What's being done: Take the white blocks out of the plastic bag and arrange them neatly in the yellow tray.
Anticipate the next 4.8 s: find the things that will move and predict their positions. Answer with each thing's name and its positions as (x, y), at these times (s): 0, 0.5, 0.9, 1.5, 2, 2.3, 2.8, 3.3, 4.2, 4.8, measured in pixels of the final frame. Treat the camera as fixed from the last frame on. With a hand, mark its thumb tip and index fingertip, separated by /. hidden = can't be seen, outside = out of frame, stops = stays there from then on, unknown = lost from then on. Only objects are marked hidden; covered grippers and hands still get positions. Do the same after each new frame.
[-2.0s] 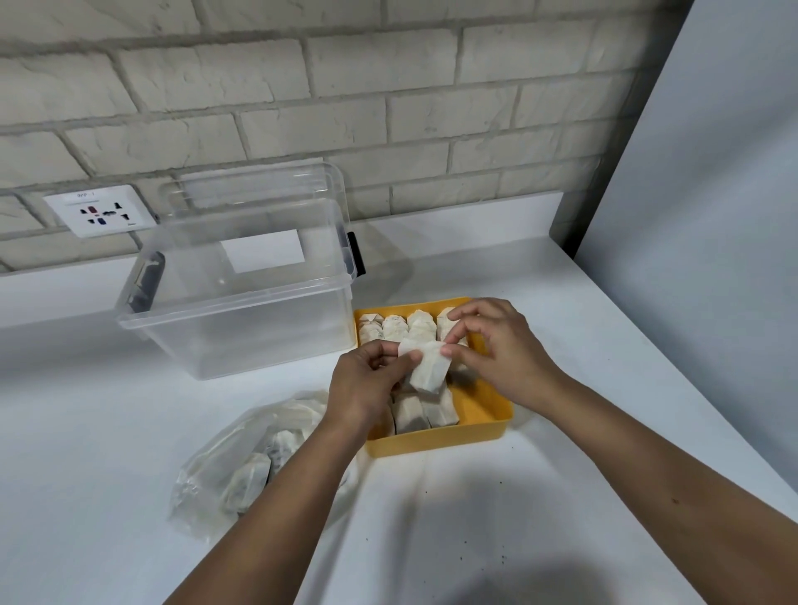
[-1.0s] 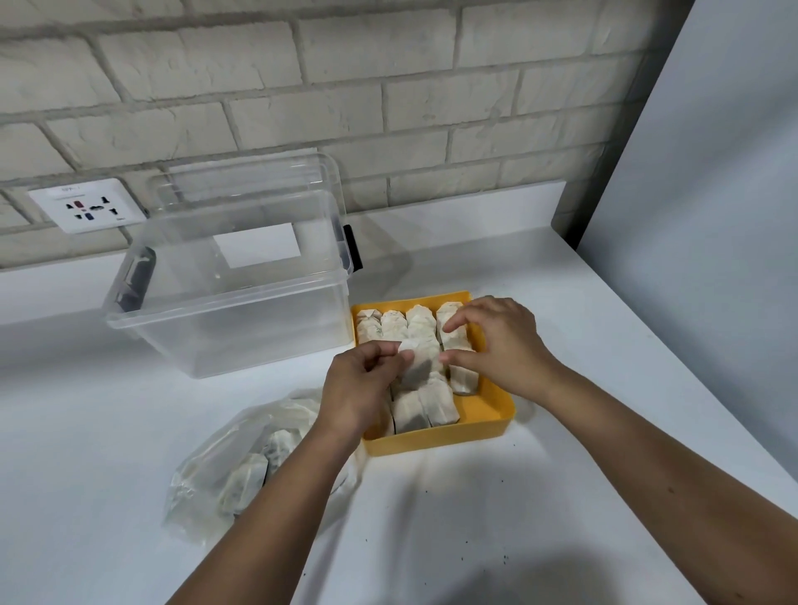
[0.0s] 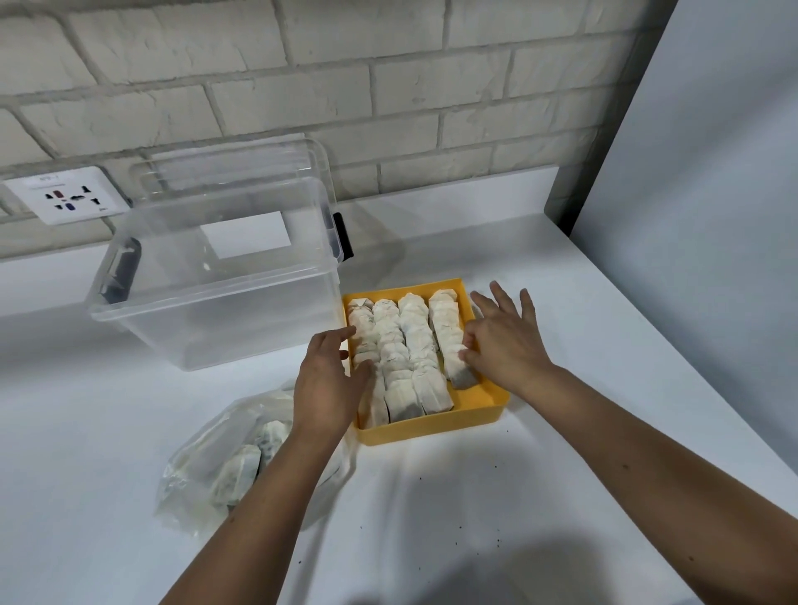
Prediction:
white block: hidden hidden hidden (245, 472) (224, 472) (226, 471) (252, 490) (245, 484) (183, 482) (193, 488)
white block: hidden hidden hidden (289, 481) (282, 479) (250, 498) (266, 481) (251, 479) (188, 479) (198, 483)
left hand: (369, 356)/(350, 323) (278, 354)/(277, 337) (233, 464)/(248, 450) (247, 473)/(242, 464) (210, 461)/(221, 476) (210, 460)/(223, 465) (238, 471)/(261, 467) (226, 471)/(244, 461) (162, 470)/(177, 468) (173, 478)/(189, 476)
right hand: (454, 348)/(463, 339) (386, 372)/(389, 357) (282, 480)/(273, 473) (278, 500)/(284, 464) (281, 473)/(278, 464) (274, 484)/(264, 476) (248, 473)/(241, 435) (244, 471)/(241, 425) (264, 500)/(277, 492) (270, 462)/(275, 458)

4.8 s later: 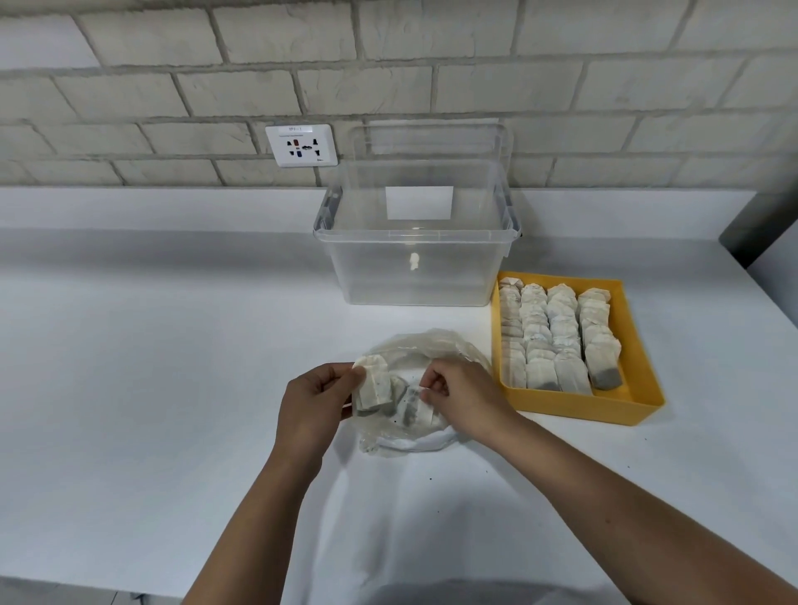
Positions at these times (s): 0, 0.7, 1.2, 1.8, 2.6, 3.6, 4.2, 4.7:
white block: (370, 385) (400, 384) (362, 376) (372, 375) (515, 373) (564, 345) (574, 350) (570, 339)
white block: (374, 383) (404, 383) (365, 374) (376, 373) (528, 373) (579, 342) (588, 346) (584, 335)
white block: (420, 407) (413, 377) (368, 374) (378, 372) (525, 372) (572, 347) (584, 351) (620, 349)
white block: hidden hidden hidden (413, 392) (547, 372) (610, 373) (619, 374) (629, 375)
left hand: (358, 372)/(369, 375) (386, 366)/(398, 367) (352, 369)/(355, 364) (364, 366)/(368, 361) (505, 367)/(509, 365) (563, 333)/(554, 333) (580, 339)/(572, 334) (567, 327)/(560, 327)
right hand: (419, 391)/(424, 389) (402, 362)/(414, 362) (390, 396)/(394, 374) (413, 392)/(407, 372) (532, 372)/(534, 347) (613, 348)/(616, 352) (589, 332)/(599, 327) (630, 333)/(635, 330)

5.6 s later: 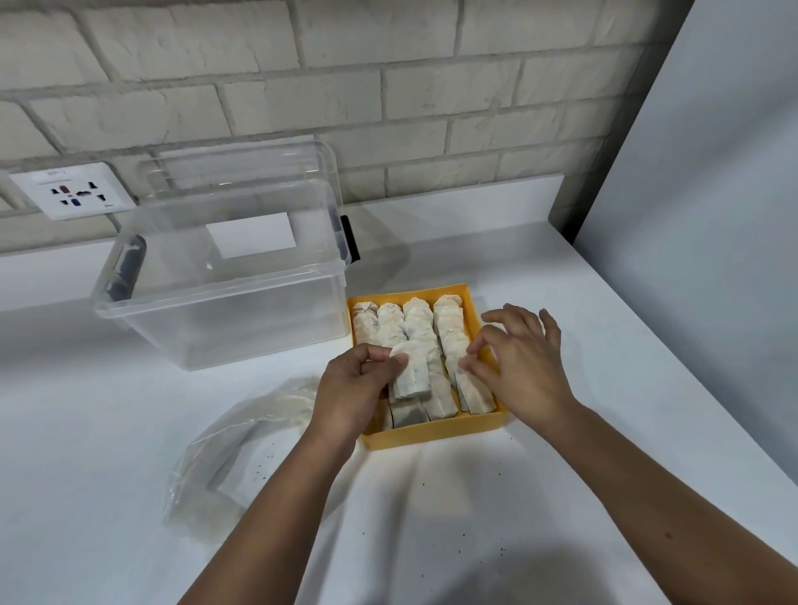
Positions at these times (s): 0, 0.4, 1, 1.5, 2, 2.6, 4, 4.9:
white block: (409, 371) (418, 383) (410, 378) (406, 381) (413, 384) (402, 381) (411, 381) (448, 396)
white block: (411, 371) (424, 384) (446, 371) (476, 401) (478, 400) (478, 400) hidden hidden
white block: hidden hidden (413, 378) (408, 381) (420, 382) (473, 374) (473, 392) hidden
left hand: (405, 356)/(399, 361) (422, 369)/(409, 365) (414, 365)/(405, 355) (407, 362)/(398, 356) (417, 366)/(400, 364) (415, 358)/(403, 363) (404, 362)/(409, 360) (363, 377)/(355, 347)
right hand: (459, 356)/(470, 353) (432, 355)/(438, 350) (457, 346)/(462, 343) (477, 384)/(483, 378) (444, 358)/(444, 349) (482, 358)/(488, 361) (463, 370)/(459, 357) (446, 385)/(454, 383)

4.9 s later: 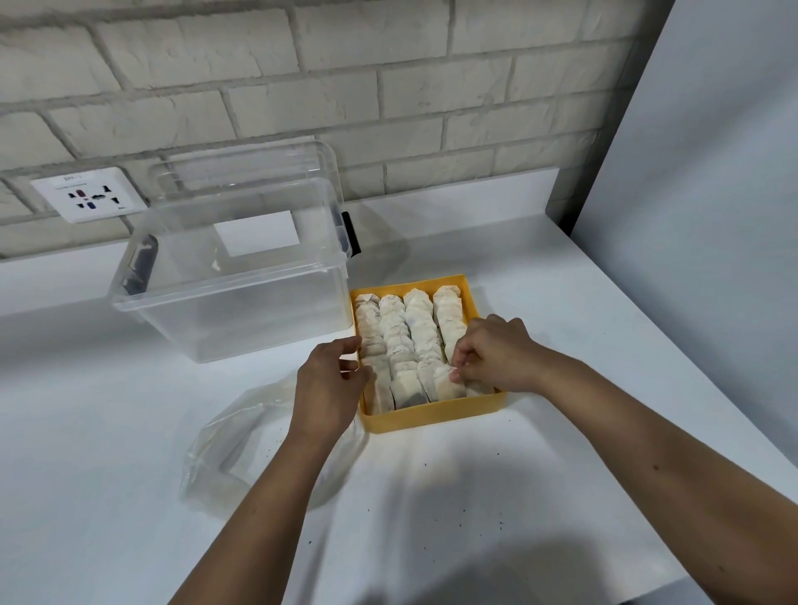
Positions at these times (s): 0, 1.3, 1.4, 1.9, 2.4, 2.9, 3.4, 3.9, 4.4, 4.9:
clear plastic bag: (269, 447) (290, 473) (293, 472) (283, 466) (278, 480) (275, 488) stops
white block: hidden hidden hidden hidden (280, 435) (271, 443) (245, 436) (247, 437) (239, 457) (216, 456)
white block: hidden hidden hidden hidden hidden hidden (273, 474) (273, 474) (292, 459) (286, 465)
left hand: (366, 363)/(358, 336) (270, 405)/(279, 372) (268, 396)/(278, 377) (238, 395)/(254, 380) (246, 411)/(255, 400) (243, 421)/(243, 400) (234, 435)/(242, 430) (258, 453)/(249, 427) (220, 439)/(231, 443) (202, 440)/(210, 447)
right hand: (445, 370)/(453, 368) (297, 473)/(293, 446) (309, 471)/(306, 430) (297, 453)/(289, 420) (288, 420)/(270, 409) (277, 428)/(281, 437) (254, 438)/(264, 444) (258, 420)/(263, 413) (294, 441)/(286, 432) (285, 444)/(284, 445)

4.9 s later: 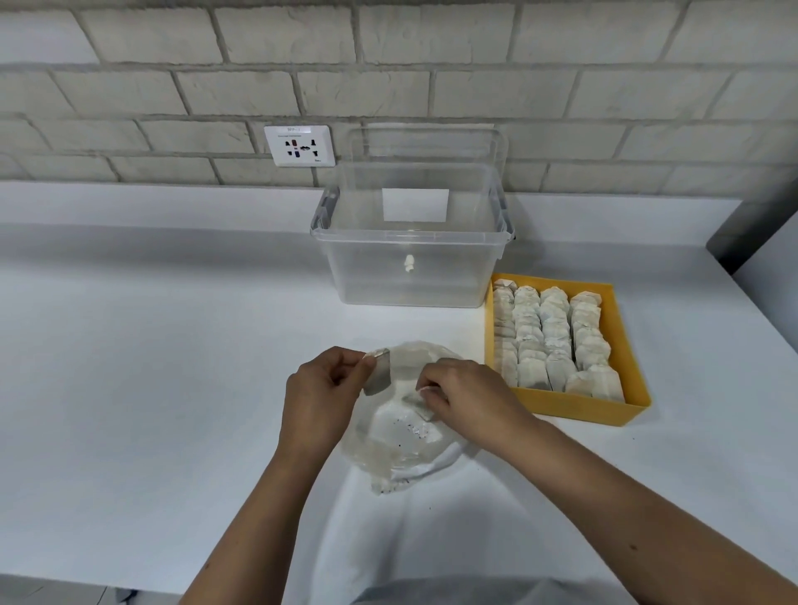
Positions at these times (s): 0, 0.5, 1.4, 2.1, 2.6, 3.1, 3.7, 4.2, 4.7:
white block: (377, 373) (410, 391) (386, 383) (482, 361) (487, 348) (497, 361) (482, 344) (483, 350) (535, 322)
white block: (420, 403) (423, 396) (389, 386) (486, 364) (488, 351) (503, 362) (534, 356) (511, 370) (579, 255)
white block: hidden hidden (431, 388) (587, 338) (556, 372) hidden hidden hidden (637, 254)
left hand: (369, 357)/(374, 364) (405, 368)/(413, 373) (370, 375)/(381, 366) (464, 351)/(468, 340) (468, 342)/(477, 334) (484, 349)/(486, 350) (473, 335)/(469, 338) (470, 337)/(472, 341) (502, 311)/(505, 314)
right hand: (423, 385)/(419, 386) (412, 381)/(408, 342) (443, 392)/(443, 391) (570, 337)/(593, 349) (539, 374)/(532, 368) (518, 350)/(522, 325) (530, 356)/(538, 344) (497, 365)/(510, 345) (541, 314)/(553, 321)

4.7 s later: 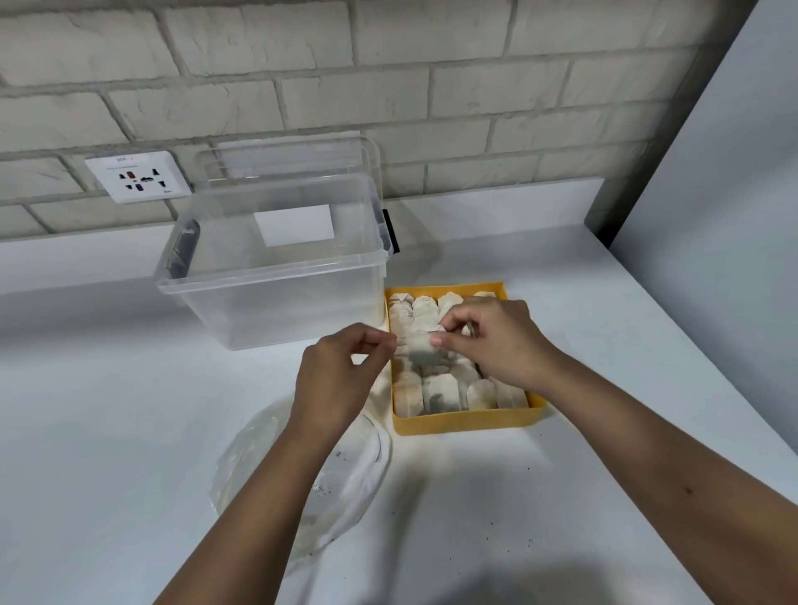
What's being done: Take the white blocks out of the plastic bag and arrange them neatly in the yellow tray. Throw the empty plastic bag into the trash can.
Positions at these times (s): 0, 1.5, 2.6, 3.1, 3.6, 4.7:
yellow tray: (460, 359) (458, 361) (469, 277) (461, 267) (458, 261) (466, 277)
white block: (423, 346) (457, 283) stops
left hand: (388, 340)/(392, 342) (394, 366)/(393, 361) (415, 282)/(414, 275) (404, 274)/(406, 267) (402, 268)/(407, 265) (317, 427)/(292, 388)
right hand: (427, 336)/(441, 342) (528, 365)/(513, 376) (529, 270)/(522, 289) (519, 258)/(514, 278) (515, 254)/(509, 273) (364, 410)/(374, 386)

